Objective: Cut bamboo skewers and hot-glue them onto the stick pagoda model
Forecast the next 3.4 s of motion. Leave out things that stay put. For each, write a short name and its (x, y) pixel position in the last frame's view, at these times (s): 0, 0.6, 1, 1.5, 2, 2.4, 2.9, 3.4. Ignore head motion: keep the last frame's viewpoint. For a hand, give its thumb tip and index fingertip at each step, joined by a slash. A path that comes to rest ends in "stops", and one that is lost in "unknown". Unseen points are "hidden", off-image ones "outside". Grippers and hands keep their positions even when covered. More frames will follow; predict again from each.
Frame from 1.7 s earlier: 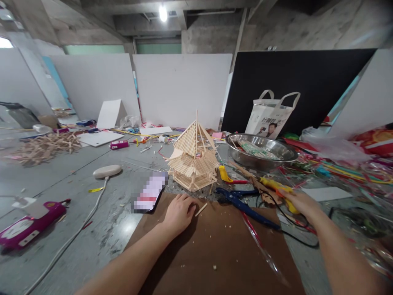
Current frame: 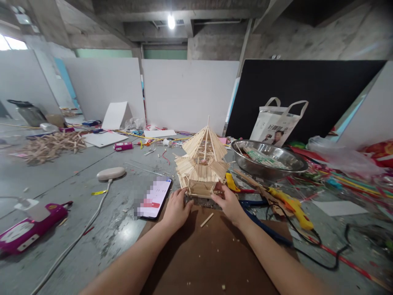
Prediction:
short bamboo stick piece: (207, 220) (207, 220) (207, 220) (207, 221) (206, 222) (205, 218) (202, 212) hidden
left hand: (190, 201)/(187, 189) (191, 205)/(187, 194) (202, 215)/(200, 218) (204, 223)/(200, 224) (201, 220)/(199, 222) stops
right hand: (212, 195)/(210, 184) (223, 192)/(222, 192) (213, 215)/(208, 214) (209, 221)/(210, 223) (221, 204)/(216, 206) (220, 205)/(217, 208) (242, 197)/(240, 202) unknown

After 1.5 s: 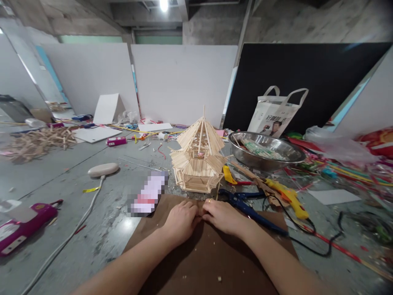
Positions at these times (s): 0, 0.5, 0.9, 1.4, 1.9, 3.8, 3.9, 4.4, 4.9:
short bamboo stick piece: (203, 214) (203, 215) (201, 212) (199, 205) hidden hidden hidden hidden hidden
long bamboo skewer: hidden hidden hidden hidden hidden (284, 200) (246, 215) (217, 208) (226, 213)
red and clear plastic wrapper: hidden hidden hidden hidden hidden (280, 200) (244, 216) (213, 208) (211, 216)
left hand: (200, 217)/(196, 218) (197, 215)/(195, 216) (196, 214)/(196, 216) (195, 212)/(196, 215) (195, 214)/(196, 216) (201, 214)/(200, 206) (204, 219)/(205, 201) (202, 215)/(201, 217) (206, 222)/(204, 226)
right hand: (205, 215)/(206, 217) (217, 197)/(213, 200) (216, 198)/(214, 201) (239, 190)/(237, 195) unknown

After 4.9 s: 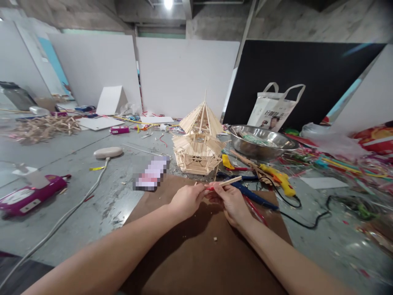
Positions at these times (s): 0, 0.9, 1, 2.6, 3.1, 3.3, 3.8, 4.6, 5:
long bamboo skewer: (223, 183) (263, 169) (261, 169) hidden (196, 113) (196, 115) (197, 119) (199, 124) (199, 123)
red and clear plastic wrapper: (210, 188) (195, 173) (195, 174) (203, 202) stops
left hand: (206, 191)/(204, 196) (185, 175)/(182, 179) (183, 175)/(182, 179) unknown
right hand: (215, 183)/(210, 184) (292, 166)/(276, 168) (285, 165)/(269, 168) (229, 175)/(225, 178) (226, 176)/(221, 181) (225, 176)/(221, 181) (223, 175)/(220, 182) stops

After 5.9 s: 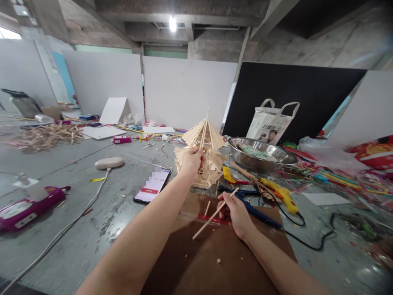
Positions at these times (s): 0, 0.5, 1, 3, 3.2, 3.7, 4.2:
blue cutting pliers: (247, 206) (247, 206) (247, 206) (284, 176) (269, 179) (254, 181) (256, 181)
long bamboo skewer: (203, 138) (203, 137) (203, 139) (221, 180) (222, 181) (216, 174) (221, 180)
long bamboo skewer: (216, 213) (217, 214) (218, 214) (224, 204) stops
left hand: (203, 149)/(206, 151) (202, 149)/(204, 159) (201, 152)/(204, 163) (210, 194)/(213, 200) (211, 193)/(214, 198) (208, 189)/(210, 195) (211, 194)/(213, 200)
right hand: (223, 192)/(221, 199) (224, 192)/(221, 199) (225, 192)/(222, 200) (265, 182)/(268, 183) (256, 187)/(258, 189) (250, 193)/(242, 190) (253, 193)/(247, 190)

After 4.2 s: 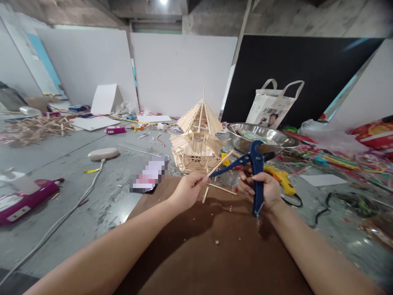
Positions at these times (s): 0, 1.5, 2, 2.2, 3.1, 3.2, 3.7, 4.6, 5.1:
blue cutting pliers: (256, 164) (220, 184) stops
long bamboo skewer: (219, 165) (223, 167) (226, 168) (226, 168) (231, 168) stops
left hand: (209, 179)/(210, 185) (207, 182)/(207, 192) (209, 184)/(210, 193) (209, 184)/(209, 193) (212, 184)/(219, 184) (214, 184)/(220, 185) (212, 182)/(215, 186) (211, 182)/(214, 184) (213, 183)/(215, 189)
right hand: (252, 177)/(246, 173) (231, 200)/(220, 177) (231, 199)/(221, 177) (231, 199)/(222, 178) (228, 198)/(222, 180) (228, 198)/(222, 180) (229, 198)/(222, 184) (230, 198)/(222, 184) (231, 199)/(221, 179)

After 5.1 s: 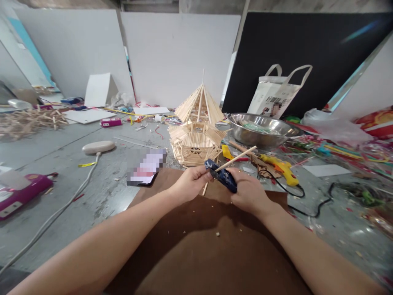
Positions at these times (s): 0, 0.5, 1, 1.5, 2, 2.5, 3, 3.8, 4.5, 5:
long bamboo skewer: (234, 159) (231, 158) (234, 159) (234, 158) (231, 158) (234, 161) (232, 158) (224, 167) (198, 171) (200, 172)
left hand: (214, 174)/(216, 180) (209, 174)/(212, 176) (215, 174)/(218, 180) (214, 175)/(218, 178) (210, 173)/(213, 175) (216, 174)/(214, 184) (212, 175)/(216, 176) (206, 174)/(201, 184) (212, 184)/(209, 191) (213, 185)/(208, 192)
right hand: (233, 191)/(222, 171) (231, 190)/(222, 175) (234, 191)/(223, 174) (232, 190)/(223, 171) (230, 190)/(222, 176) (231, 191)/(222, 173) (232, 190)/(221, 171) (224, 183)/(229, 171) (219, 186)/(216, 182) (219, 187)/(220, 188)

